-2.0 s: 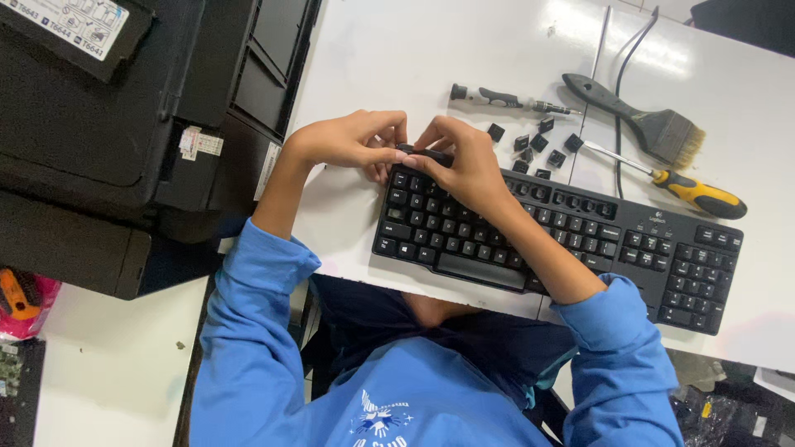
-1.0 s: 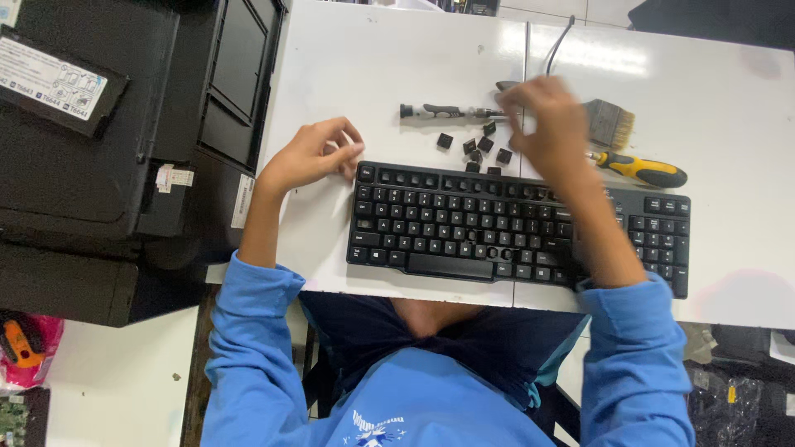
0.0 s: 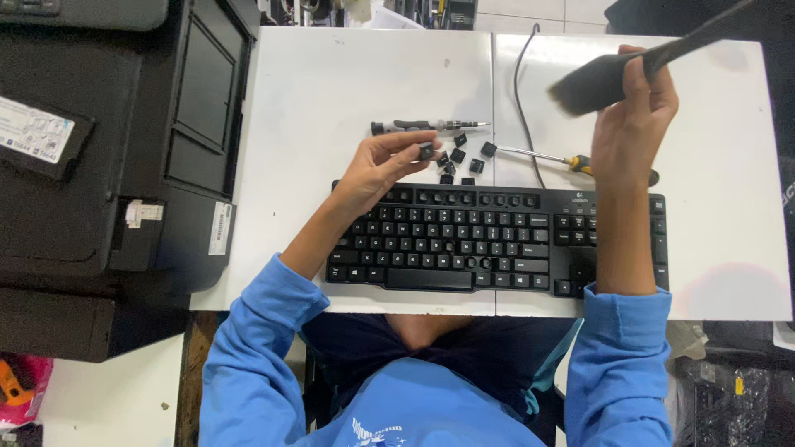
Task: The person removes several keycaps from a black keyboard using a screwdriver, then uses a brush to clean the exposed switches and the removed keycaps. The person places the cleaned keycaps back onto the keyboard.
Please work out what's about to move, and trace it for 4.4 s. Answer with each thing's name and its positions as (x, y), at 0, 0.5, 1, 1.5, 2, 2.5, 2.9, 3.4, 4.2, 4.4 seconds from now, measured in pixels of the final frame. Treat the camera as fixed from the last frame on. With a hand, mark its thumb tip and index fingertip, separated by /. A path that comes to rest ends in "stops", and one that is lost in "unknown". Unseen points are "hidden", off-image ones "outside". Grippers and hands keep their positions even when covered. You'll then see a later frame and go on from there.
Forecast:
dark-handled paintbrush: (634, 68) (500, 173) (514, 168) (495, 181) (488, 201) (490, 192) (503, 233) (517, 231) stops
black keycap: (426, 151) (421, 154) (412, 151) (400, 153) (386, 155) (371, 158) (357, 186) (354, 193) stops
left hand: (417, 153)/(434, 135) (419, 152)/(424, 137) (405, 143)/(417, 136) (429, 166)/(442, 160) (425, 162)/(434, 147) (379, 166)/(373, 149) (350, 189)/(345, 194) (353, 194)/(352, 196) (341, 210)/(334, 196) (342, 210)/(338, 196)
right hand: (636, 61)/(623, 55) (465, 160)/(495, 155) (478, 154)/(507, 144) (456, 172)/(486, 162) (450, 180)/(464, 185) (505, 216)/(496, 194) (513, 240)/(489, 207) (360, 203)/(352, 200) (358, 202)/(357, 195) (360, 203)/(359, 196)

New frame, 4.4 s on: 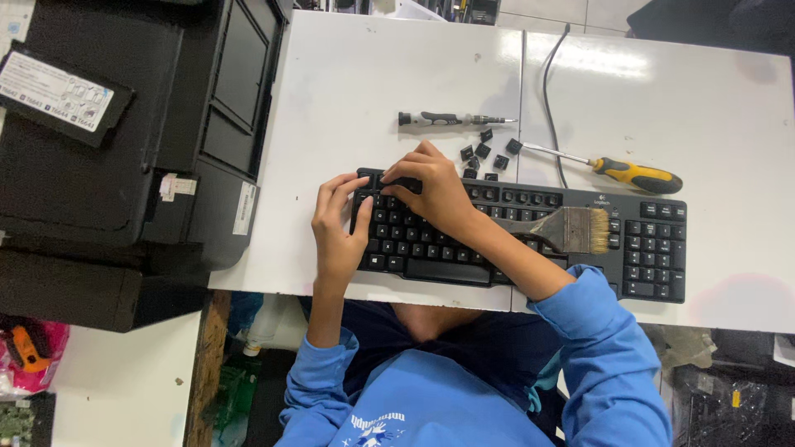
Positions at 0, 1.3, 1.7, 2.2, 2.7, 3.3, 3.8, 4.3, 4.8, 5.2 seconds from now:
left hand: (370, 196)/(366, 181) (377, 202)/(380, 181) stops

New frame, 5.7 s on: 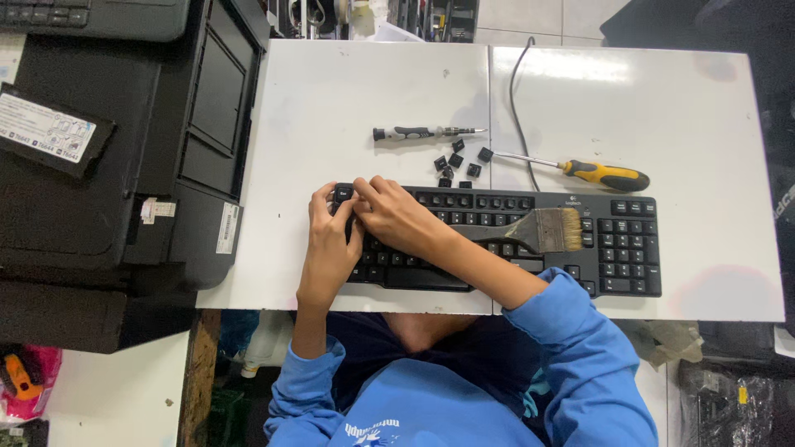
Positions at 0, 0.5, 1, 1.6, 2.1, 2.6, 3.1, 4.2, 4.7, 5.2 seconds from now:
dark-handled paintbrush: (515, 231) (515, 231) (503, 230) (505, 229) (642, 189) (488, 182) (494, 181) (430, 241) (433, 247) (433, 247)
black keycap: (447, 173) (447, 173) (447, 173) (453, 175) (456, 147) hidden hidden (400, 136) (420, 171) (422, 190)
left hand: (355, 224)/(360, 204) (361, 213)/(360, 190) (415, 179)/(428, 164) (443, 178)/(460, 174) (454, 156)/(453, 150) (416, 169)/(422, 147) (408, 161)/(409, 145) (405, 149)/(403, 116) (425, 182)/(433, 138) (416, 183)/(432, 145)
right hand: (366, 214)/(367, 212) (430, 234)/(421, 210) (516, 245)/(515, 219) (519, 241)/(515, 219) (607, 165)/(595, 171) (453, 167)/(452, 138) (464, 160)/(452, 131) (418, 263)/(411, 235) (429, 183)/(412, 162) (422, 191)/(421, 186)

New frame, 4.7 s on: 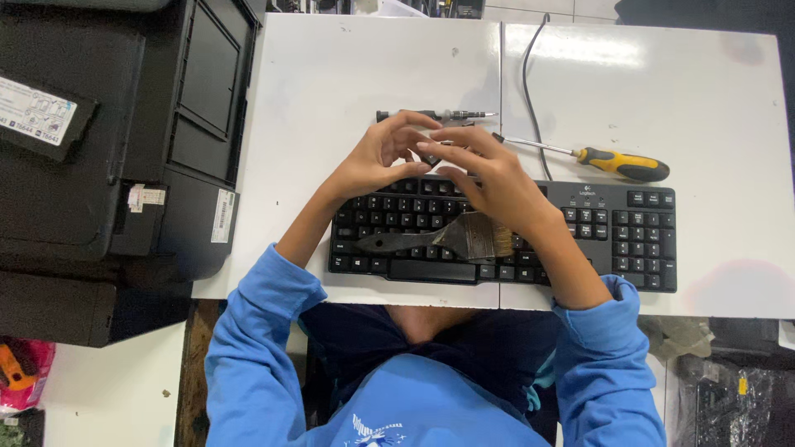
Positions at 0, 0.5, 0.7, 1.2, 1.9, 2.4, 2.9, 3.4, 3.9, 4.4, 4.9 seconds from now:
black keycap: (429, 156) (430, 176) (429, 184) (428, 186) (425, 185) stops
left hand: (434, 169)/(443, 120) (423, 169)/(441, 128) (409, 155)/(426, 127) (415, 159)/(426, 143) (413, 160)/(425, 144) (415, 162)/(426, 149) (415, 163)/(426, 150) (415, 164)/(425, 150) (415, 165)/(425, 152) (421, 171)/(428, 163) (427, 182)/(422, 175)
right hand: (439, 170)/(420, 147) (430, 179)/(429, 173) (432, 190)/(433, 183) (432, 191)/(429, 186) (433, 194)/(432, 181) (431, 192)/(435, 183) (436, 195)/(435, 184) (437, 191)/(435, 177) (429, 191)/(432, 187) (431, 185)/(435, 180) (429, 190)/(432, 170)

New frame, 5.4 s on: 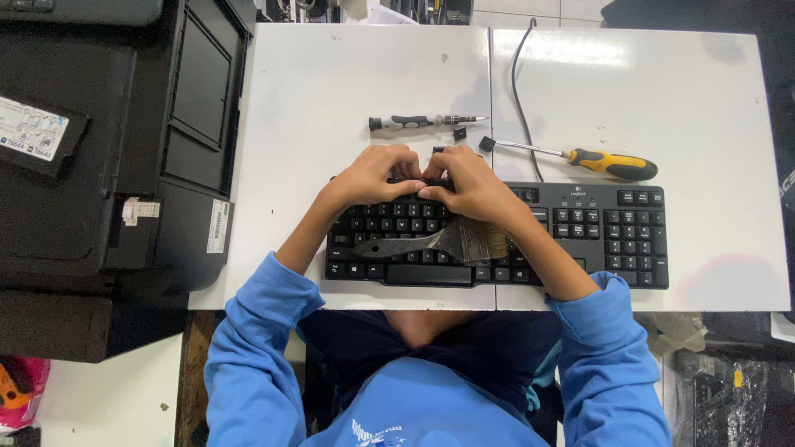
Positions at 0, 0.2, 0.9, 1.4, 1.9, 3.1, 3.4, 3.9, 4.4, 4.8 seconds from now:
dark-handled paintbrush: (436, 241) (436, 241) (436, 241) (436, 241) (436, 241) (450, 183) (540, 134) (508, 166) (498, 174) (513, 164)
black keycap: hidden hidden (446, 168) (428, 154) (426, 156) (390, 113) (417, 145) hidden hidden hidden
left hand: (421, 187)/(417, 181) (419, 188)/(415, 179) (418, 163)/(417, 162) (422, 150)/(435, 140) (423, 157)/(430, 139) (384, 119)/(387, 89) (418, 153)/(418, 112) (423, 165)/(428, 125) (417, 155)/(421, 120) (428, 180)/(433, 153)
right hand: (422, 196)/(428, 180) (424, 197)/(429, 181) (454, 161)/(456, 161) (432, 158)/(432, 152) (425, 163)/(437, 149) (443, 190)/(443, 152) (550, 128)/(564, 119) (457, 157)/(458, 131) (451, 161)/(451, 143) (467, 153)/(464, 131)

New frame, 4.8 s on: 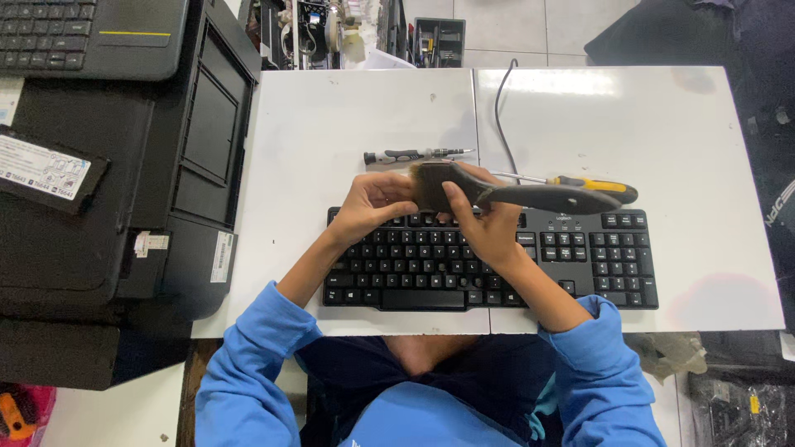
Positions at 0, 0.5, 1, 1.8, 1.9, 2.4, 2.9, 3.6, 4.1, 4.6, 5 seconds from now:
dark-handled paintbrush: (493, 194) (490, 195) (475, 211) (467, 216) (461, 211) (464, 205) (423, 194) (417, 257) stops
black keycap: hidden hidden hidden hidden hidden hidden (373, 162) (404, 171) (420, 195) (411, 188) (414, 185)
left hand: (419, 210)/(422, 185) (412, 195)/(414, 168) (412, 196)/(414, 170) (406, 176)/(416, 167) (408, 180)/(421, 168) (416, 190)/(421, 172) (368, 151)/(372, 137) (408, 182)/(406, 155) (419, 202)/(420, 175) (412, 187)/(409, 173) (410, 187)/(406, 180)
right hand: (451, 185)/(447, 165) (450, 183)/(443, 175) (436, 196)/(434, 182) (423, 201)/(424, 184) (423, 199)/(422, 181) (427, 190)/(428, 170) (434, 204)/(420, 186) (427, 199)/(426, 185) (419, 200)/(413, 185) (422, 191)/(407, 181) (417, 193)/(416, 180)

